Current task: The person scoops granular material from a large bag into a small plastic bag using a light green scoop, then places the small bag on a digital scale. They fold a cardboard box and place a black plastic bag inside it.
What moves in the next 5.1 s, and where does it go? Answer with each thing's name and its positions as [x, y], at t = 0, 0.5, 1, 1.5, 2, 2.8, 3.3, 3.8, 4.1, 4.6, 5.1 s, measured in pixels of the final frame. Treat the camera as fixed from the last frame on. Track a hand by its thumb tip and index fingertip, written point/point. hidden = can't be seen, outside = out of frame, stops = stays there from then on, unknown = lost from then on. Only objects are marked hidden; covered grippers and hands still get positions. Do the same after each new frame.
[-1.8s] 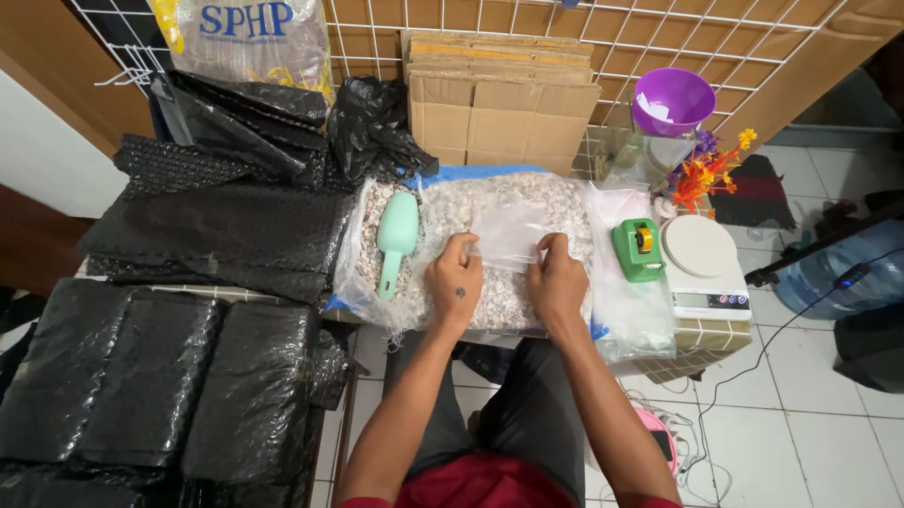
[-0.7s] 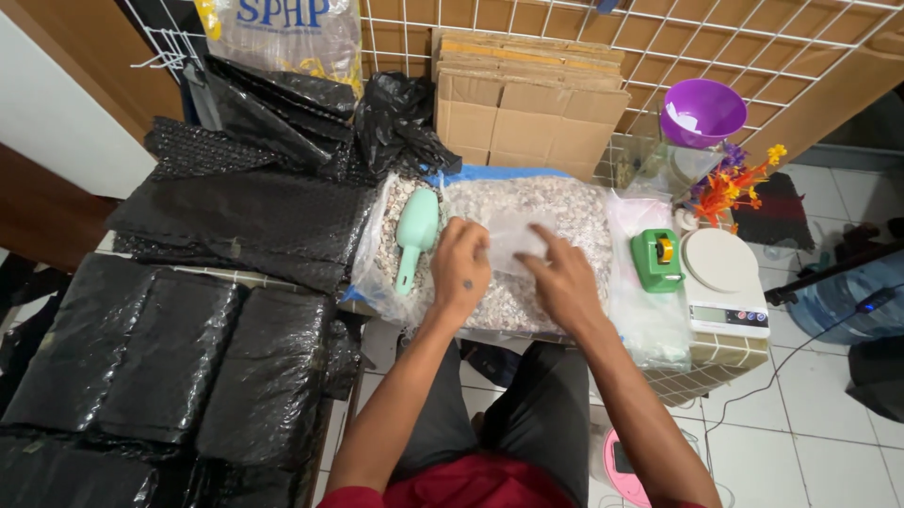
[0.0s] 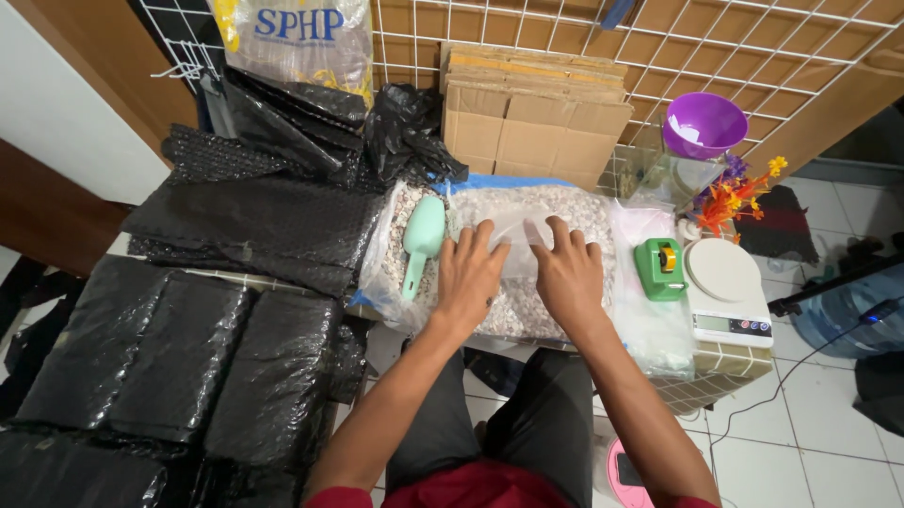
small clear plastic bag: [518, 234] [478, 226] [418, 191] [408, 185] [410, 193] [401, 196] [397, 186] [425, 190] [426, 195] [414, 191] [413, 195]
light green scoop: [422, 236] [422, 236] [422, 236] [437, 221] [427, 216] [444, 212] [471, 208] [494, 175] [448, 179] [463, 200] [441, 229]
left hand: [497, 258]/[503, 246] [452, 237]/[465, 226] [386, 211]/[398, 187] [366, 206]/[385, 182] [377, 208]/[387, 177] [377, 210]/[382, 175] [379, 198]/[375, 166] [416, 197]/[408, 169] [424, 207]/[418, 173] [403, 205]/[395, 168] [401, 207]/[392, 171]
right hand: [548, 259]/[531, 233] [499, 248]/[482, 229] [432, 285]/[412, 262] [439, 253]/[429, 226] [437, 241]/[430, 219] [466, 203]/[464, 202] [514, 204]/[503, 210] [546, 171]/[533, 178] [466, 176]/[466, 165] [480, 204]/[479, 196] [447, 231]/[450, 226]

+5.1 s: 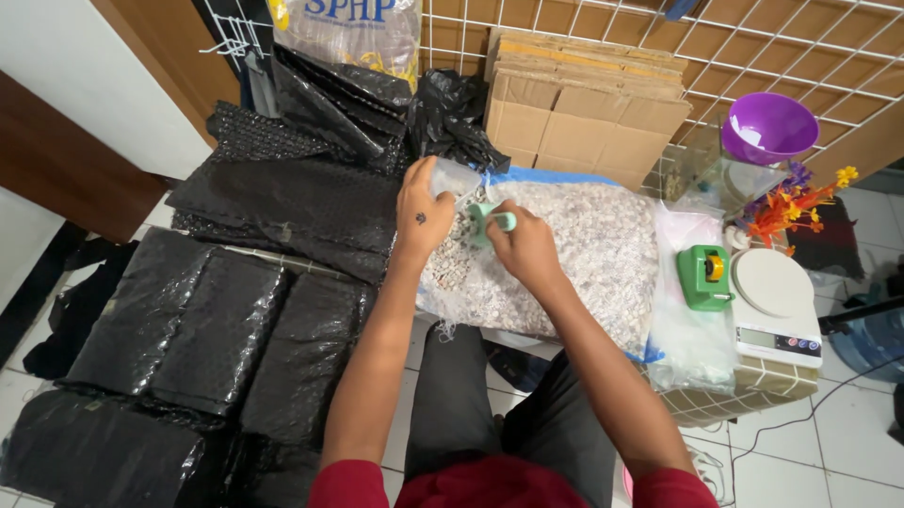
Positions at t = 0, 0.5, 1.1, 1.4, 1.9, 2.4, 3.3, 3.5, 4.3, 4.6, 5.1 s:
small clear plastic bag: [453, 183] [445, 187] [460, 191] [461, 192] [458, 196] [449, 196] [447, 200] [444, 199] [452, 201] stops
light green scoop: [486, 222] [484, 215] [534, 200] [535, 183] [491, 176] [484, 216] [497, 210] [507, 208] [495, 188] [473, 188] [490, 223]
left hand: [441, 195]/[434, 158] [438, 201]/[425, 165] [451, 203]/[441, 169] [459, 209]/[447, 173] [461, 211]/[449, 171] [447, 209]/[429, 173] [448, 213]/[429, 181] [444, 215]/[427, 181] [448, 213]/[445, 179] [447, 211]/[439, 177] [441, 213]/[435, 179]
right hand: [487, 223]/[490, 218] [504, 203]/[502, 206] [578, 195]/[564, 205] [582, 179]/[571, 185] [501, 195]/[499, 177] [485, 222]/[489, 210] [520, 198]/[518, 206] [536, 201]/[529, 212] [528, 182]/[521, 178] [481, 211]/[478, 188] [500, 222]/[501, 214]

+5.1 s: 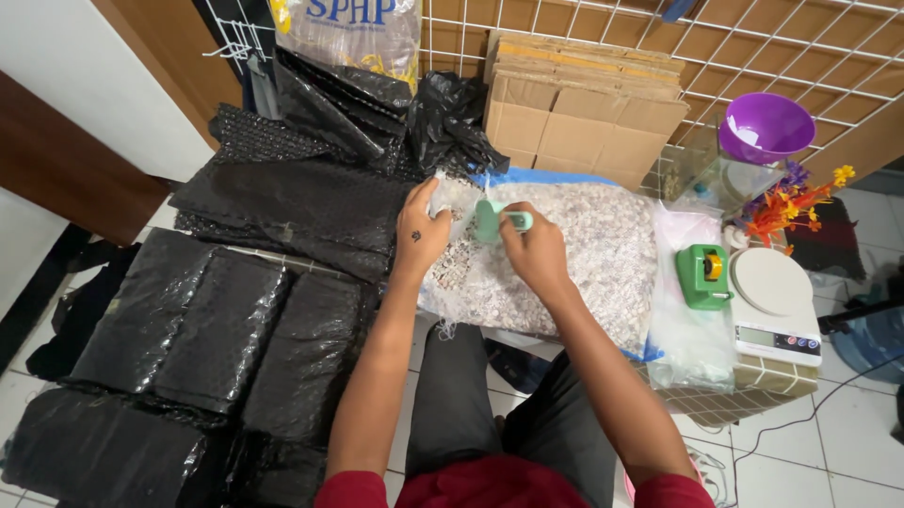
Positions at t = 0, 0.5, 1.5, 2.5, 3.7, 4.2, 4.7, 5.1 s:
light green scoop: [492, 222] [485, 209] [525, 200] [481, 183] [502, 219] [527, 200] [491, 188] [471, 192]
left hand: [442, 213]/[436, 179] [438, 215]/[431, 181] [439, 219]/[435, 185] [448, 217]/[439, 181] [440, 223]/[435, 186] [441, 225]/[436, 184] [461, 221]/[443, 184] [456, 224]/[438, 184]
right hand: [501, 221]/[502, 213] [481, 236]/[485, 215] [564, 195]/[552, 208] [493, 203]/[489, 183] [524, 210]/[520, 212] [568, 199]/[556, 208] [527, 179]/[522, 177] [472, 204]/[473, 189]

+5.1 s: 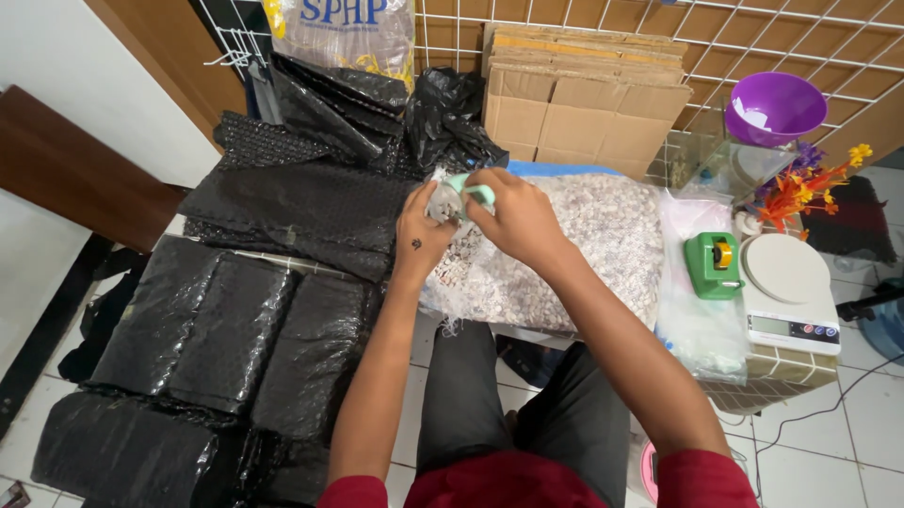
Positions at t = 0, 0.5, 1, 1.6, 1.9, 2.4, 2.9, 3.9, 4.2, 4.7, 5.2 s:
small clear plastic bag: [445, 205] [444, 208] [453, 208] [446, 211] [443, 209] [445, 210] [440, 208] [448, 222] stops
light green scoop: [466, 189] [495, 178] [487, 195] [496, 190] [501, 186] [519, 169] [471, 201] [498, 204] [507, 196] [499, 194] [496, 185]
left hand: [456, 222]/[437, 183] [438, 220]/[431, 185] [437, 221]/[442, 195] [434, 223]/[430, 191] [431, 225]/[428, 190] [438, 226]/[432, 188] [438, 223]/[434, 187] [429, 228]/[433, 192] [429, 232]/[433, 192] [439, 225]/[439, 191] [444, 226]/[442, 192]
right hand: [467, 202]/[468, 186] [503, 185]/[504, 169] [488, 218]/[488, 199] [508, 193]/[503, 185] [534, 176]/[524, 191] [565, 164]/[554, 168] [484, 209]/[476, 194] [519, 192]/[516, 200] [542, 191]/[537, 200] [537, 184]/[529, 178] [506, 207]/[503, 188]

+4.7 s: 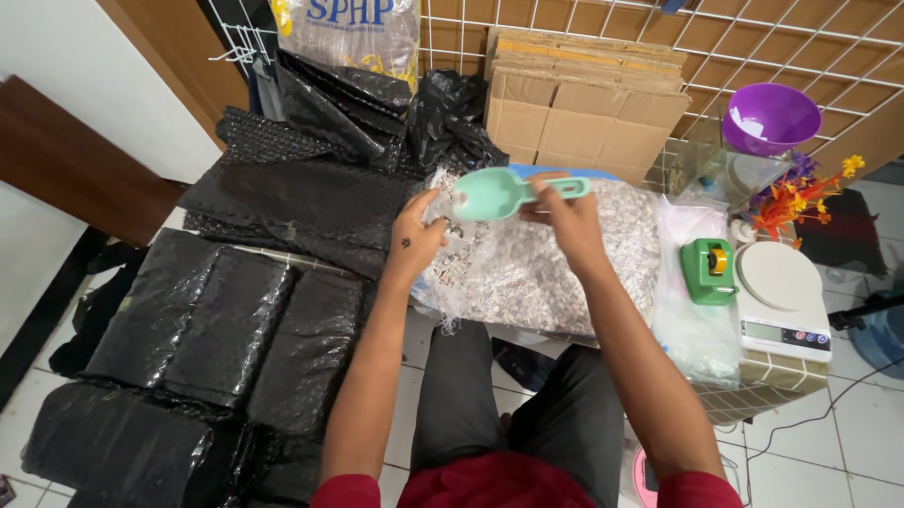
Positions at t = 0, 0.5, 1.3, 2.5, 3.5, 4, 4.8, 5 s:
small clear plastic bag: [446, 220] [449, 217] [496, 222] [729, 309] [784, 325] [813, 296] [813, 285] [820, 282]
light green scoop: [499, 193] [496, 185] [480, 219] stops
left hand: [438, 223]/[439, 189] [443, 224]/[442, 191] [471, 229]/[490, 182] [698, 293]/[733, 288] [765, 310]/[801, 310] [790, 285]/[825, 276] [825, 266]/[835, 260] [828, 265]/[833, 249]
right hand: [537, 184]/[529, 179] [506, 206]/[503, 187] [521, 209]/[518, 197] [823, 350]/[810, 336] [823, 352]/[801, 342] [859, 310]/[829, 298] [842, 277]/[829, 272] [854, 273]/[844, 266]

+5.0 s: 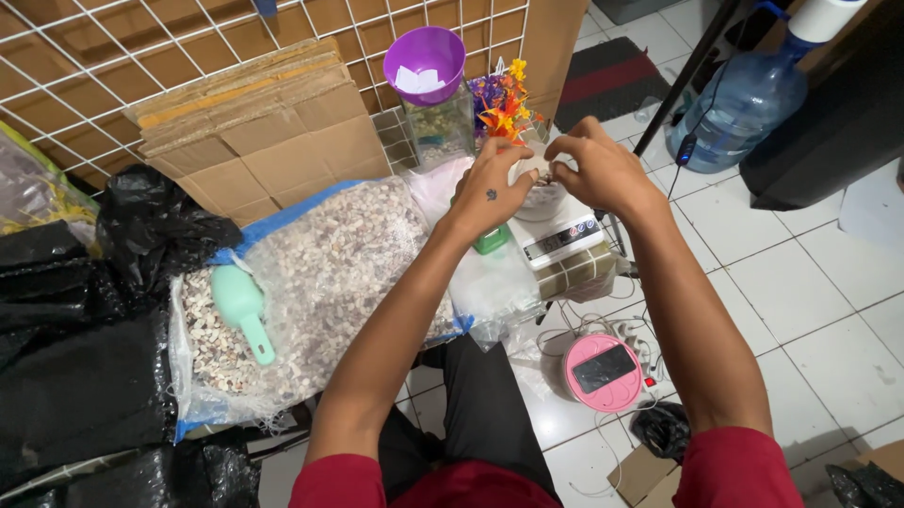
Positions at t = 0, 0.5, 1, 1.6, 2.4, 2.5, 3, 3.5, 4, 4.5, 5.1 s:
small clear plastic bag: [540, 190] [510, 196] [525, 181] [533, 184] [534, 183] [534, 183] [535, 182] [535, 182] [536, 181] [535, 180] [525, 188]
left hand: [531, 176]/[533, 157] [458, 268]/[462, 239] [412, 308]/[417, 286] [396, 313]/[401, 292] [386, 315]/[394, 296] stops
right hand: [557, 169]/[551, 165] [520, 185]/[512, 169] [545, 172]/[534, 171] [547, 163]/[539, 162] [545, 159]/[538, 158] [548, 162]/[540, 161] [553, 164]/[546, 163] [555, 161]/[548, 160] [553, 152]/[546, 151] [555, 149]/[547, 150] [517, 154]/[509, 150]

